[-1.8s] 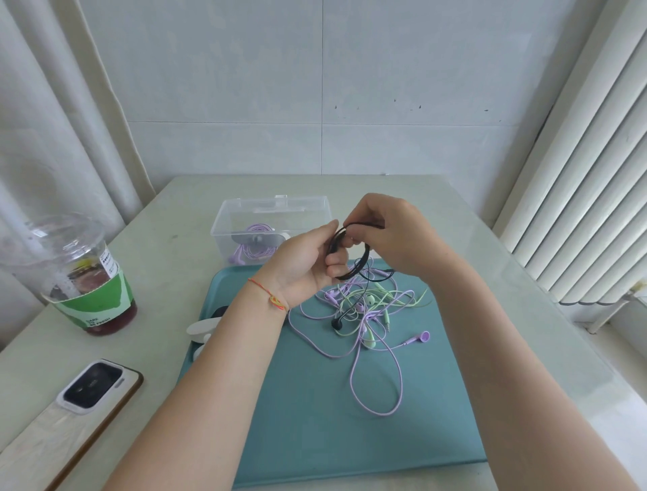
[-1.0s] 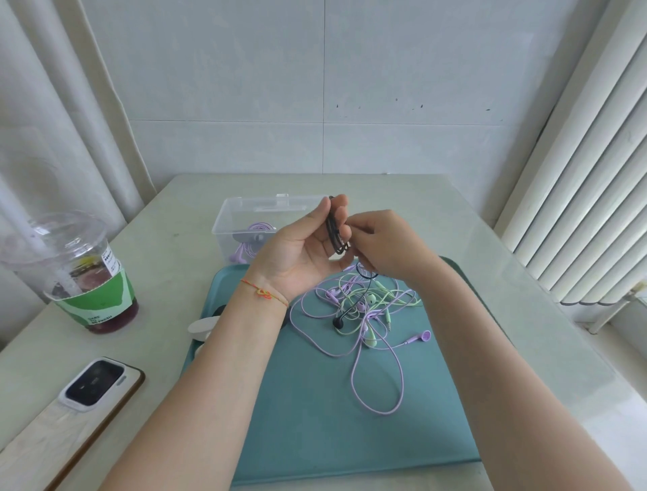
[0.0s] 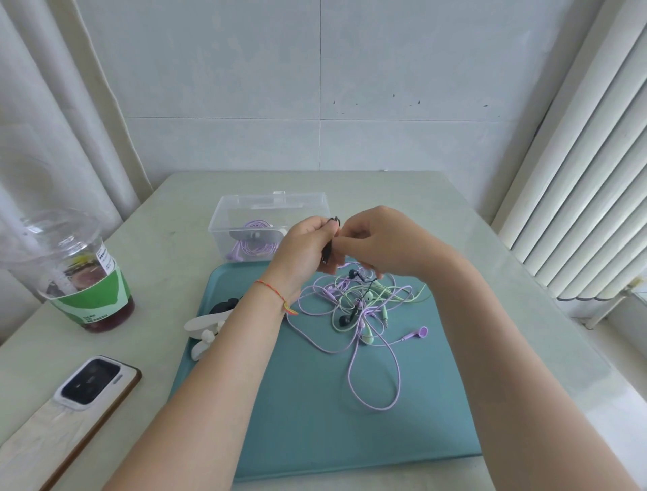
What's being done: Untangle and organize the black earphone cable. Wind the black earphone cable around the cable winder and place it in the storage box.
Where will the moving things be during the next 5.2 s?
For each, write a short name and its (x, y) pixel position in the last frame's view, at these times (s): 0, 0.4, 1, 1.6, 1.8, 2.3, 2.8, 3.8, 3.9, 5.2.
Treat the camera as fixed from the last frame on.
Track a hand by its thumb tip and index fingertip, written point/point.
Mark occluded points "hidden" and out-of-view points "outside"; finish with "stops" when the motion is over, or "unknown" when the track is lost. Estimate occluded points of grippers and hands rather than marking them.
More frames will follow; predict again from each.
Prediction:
black earphones: (330, 243) (347, 240) (300, 203) (305, 236) (314, 234) (301, 216) (323, 227) (338, 267) (336, 266) (288, 275)
translucent white cable winder: (202, 345) (202, 345) (202, 345) (202, 345) (202, 345) (202, 345) (202, 345) hidden hidden (190, 352)
left hand: (333, 226)/(341, 240) (339, 218)/(338, 234) (285, 188)/(296, 184) (294, 222)/(294, 229) (302, 218)/(301, 226) (291, 204)/(296, 198) (323, 224)/(332, 237) (325, 242)/(322, 248) (325, 239)/(319, 244) (226, 327)/(249, 297)
right hand: (337, 240)/(344, 257) (353, 208)/(352, 219) (344, 240)/(336, 250) (378, 206)/(368, 213) (377, 213)/(371, 222) (332, 252)/(324, 256) (327, 251)/(321, 259) (327, 252)/(331, 244) (332, 246)/(329, 241) (294, 256)/(289, 254)

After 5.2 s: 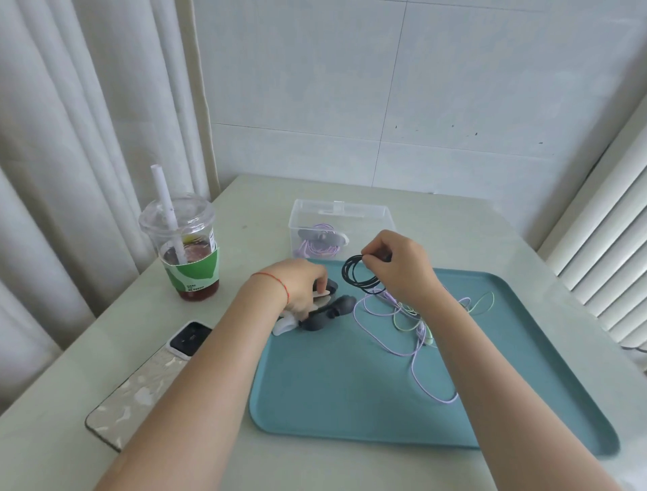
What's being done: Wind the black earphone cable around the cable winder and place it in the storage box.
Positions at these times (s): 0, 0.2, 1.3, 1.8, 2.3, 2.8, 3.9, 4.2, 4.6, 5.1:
black earphones: (362, 273) (364, 272) (407, 233) (409, 231) (407, 233) (407, 234) (416, 227) (405, 234) stops
translucent white cable winder: (286, 324) (322, 309) (402, 250) (391, 249) (400, 250) (405, 251) stops
left hand: (303, 311)/(322, 289) (324, 285)/(326, 284) (401, 253)/(401, 235) (388, 242)/(407, 251) (392, 253)/(415, 245) (401, 253)/(413, 246) (400, 236)/(398, 247) (402, 238)/(401, 255) (404, 243)/(406, 251) (411, 237)/(410, 245)
right hand: (368, 257)/(365, 255) (372, 255)/(368, 253) (411, 228)/(411, 227) (414, 226)/(413, 225) (416, 225)/(413, 224) (415, 225)/(414, 224) (426, 215)/(426, 210) (415, 221)/(415, 217) (415, 222)/(413, 218) (413, 226)/(409, 225)

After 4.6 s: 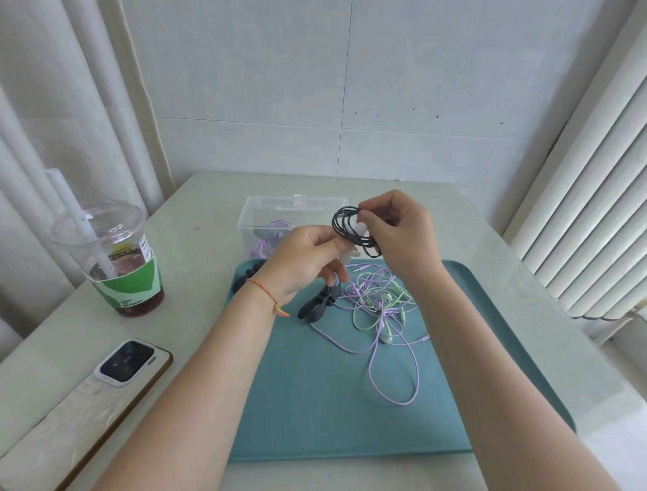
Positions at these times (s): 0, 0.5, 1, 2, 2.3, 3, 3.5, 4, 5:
black earphones: (355, 229) (351, 226) (349, 234) (353, 254) (352, 252) (335, 244) (334, 241) (323, 240) (319, 236)
translucent white cable winder: (354, 239) (351, 244) (350, 250) (345, 245) (342, 241) (329, 237) (333, 236) (323, 230) (321, 228)
left hand: (354, 238)/(357, 247) (360, 232)/(361, 239) (359, 249)/(363, 236) (350, 246)/(354, 231) (343, 243)/(342, 230) (324, 223)/(321, 222) (321, 220)/(322, 224) (309, 219)/(308, 222) (302, 218)/(310, 221)
right hand: (365, 214)/(362, 211) (363, 219)/(359, 218) (361, 220)/(357, 217) (354, 232)/(352, 233) (353, 231)/(351, 231) (351, 232)/(349, 225) (359, 236)/(348, 229) (339, 238)/(339, 232) (334, 231)/(336, 228)

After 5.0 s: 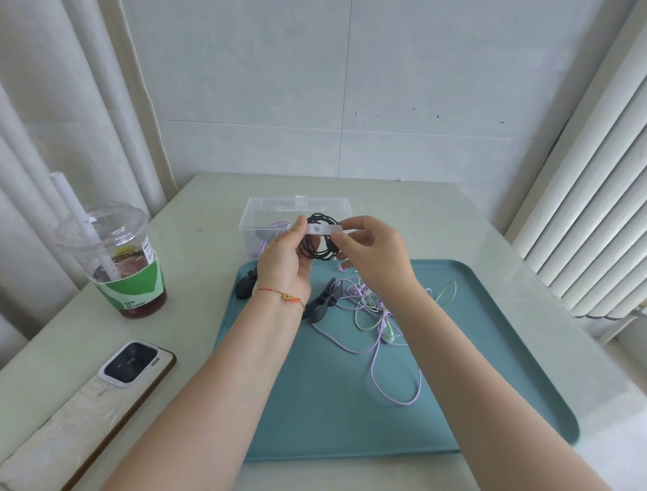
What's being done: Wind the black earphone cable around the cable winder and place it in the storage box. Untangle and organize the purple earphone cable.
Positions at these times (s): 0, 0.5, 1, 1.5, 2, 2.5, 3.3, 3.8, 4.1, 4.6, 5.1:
black earphones: (320, 237) (325, 232) (321, 205) (269, 225) (263, 232) (267, 236) stops
translucent white cable winder: (322, 229) (323, 223) (313, 199) (271, 223) (267, 231) (257, 239) stops
dark grey cable winder: (321, 302) (321, 302) (321, 302) (321, 302) (321, 302) (319, 304) (326, 254) (313, 277) (303, 296) stops
left hand: (303, 220)/(311, 222) (306, 214)/(312, 220) (286, 199)/(287, 207) (243, 226)/(251, 211) (250, 232)/(261, 221) (329, 266)/(333, 266) (320, 252)/(324, 255) (301, 266)/(312, 253) (355, 252)/(350, 243) (299, 230)/(311, 241) (332, 238)/(333, 225)
right hand: (335, 232)/(337, 229) (346, 229)/(351, 230) (333, 200)/(341, 210) (281, 221)/(287, 225) (280, 221)/(272, 226) (347, 262)/(345, 265) (400, 281)/(400, 286) (373, 276)/(368, 281) (361, 240)/(358, 244) (410, 200)/(394, 232) (379, 229)/(378, 233)

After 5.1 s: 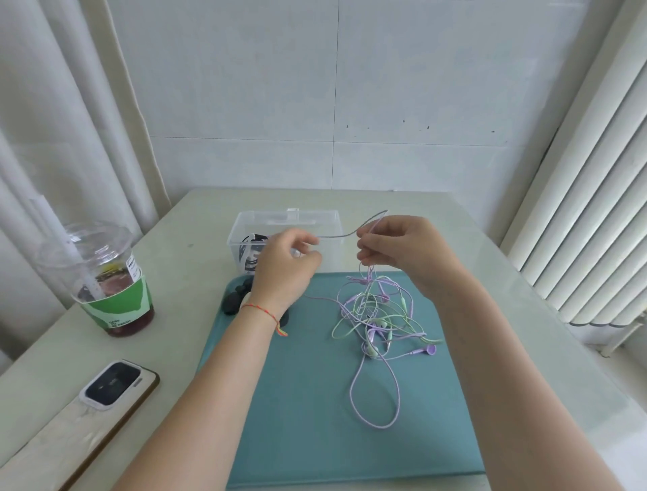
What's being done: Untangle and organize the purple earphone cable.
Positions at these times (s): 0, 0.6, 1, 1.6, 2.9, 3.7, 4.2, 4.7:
left hand: (318, 252)/(319, 239) (321, 244)/(330, 242) (329, 244)/(329, 251) (295, 237)/(310, 248) (327, 243)/(337, 248) (326, 237)/(325, 272) (355, 258)/(355, 279) (306, 276)/(310, 282)
right hand: (363, 242)/(363, 246) (352, 263)/(347, 261) (347, 253)/(337, 252) (357, 255)/(364, 270) (363, 246)/(365, 263) (341, 265)/(335, 264) (370, 237)/(372, 248) (432, 240)/(420, 243)

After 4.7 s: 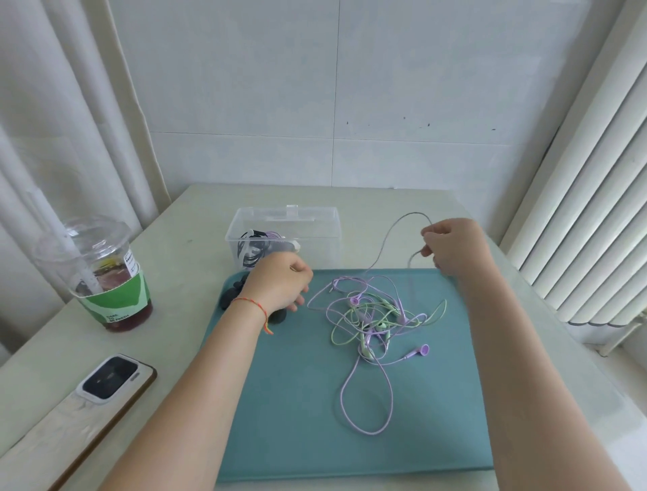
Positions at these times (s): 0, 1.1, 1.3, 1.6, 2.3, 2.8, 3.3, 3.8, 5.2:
purple earphones: (366, 326) (366, 323) (349, 327) (347, 329) (351, 328) (352, 329) (349, 329) (354, 327) (349, 331)
light green earphones: (373, 324) (363, 328) (323, 318) (337, 315) (342, 335) (329, 331) (325, 329) (339, 318) (345, 317)
left hand: (304, 272)/(308, 278) (346, 230)/(345, 244) (318, 253)/(326, 262) (358, 229)/(361, 244) (379, 257)/(378, 262) (379, 230)/(375, 252) (339, 297)/(344, 289) (353, 279)/(357, 268) (345, 279)/(360, 267)
right hand: (431, 237)/(419, 240) (390, 185)/(381, 192) (411, 197)/(402, 193) (365, 233)/(352, 231) (398, 192)/(394, 219) (388, 235)/(402, 187) (341, 270)/(359, 283) (386, 209)/(360, 204) (355, 277)/(362, 291)

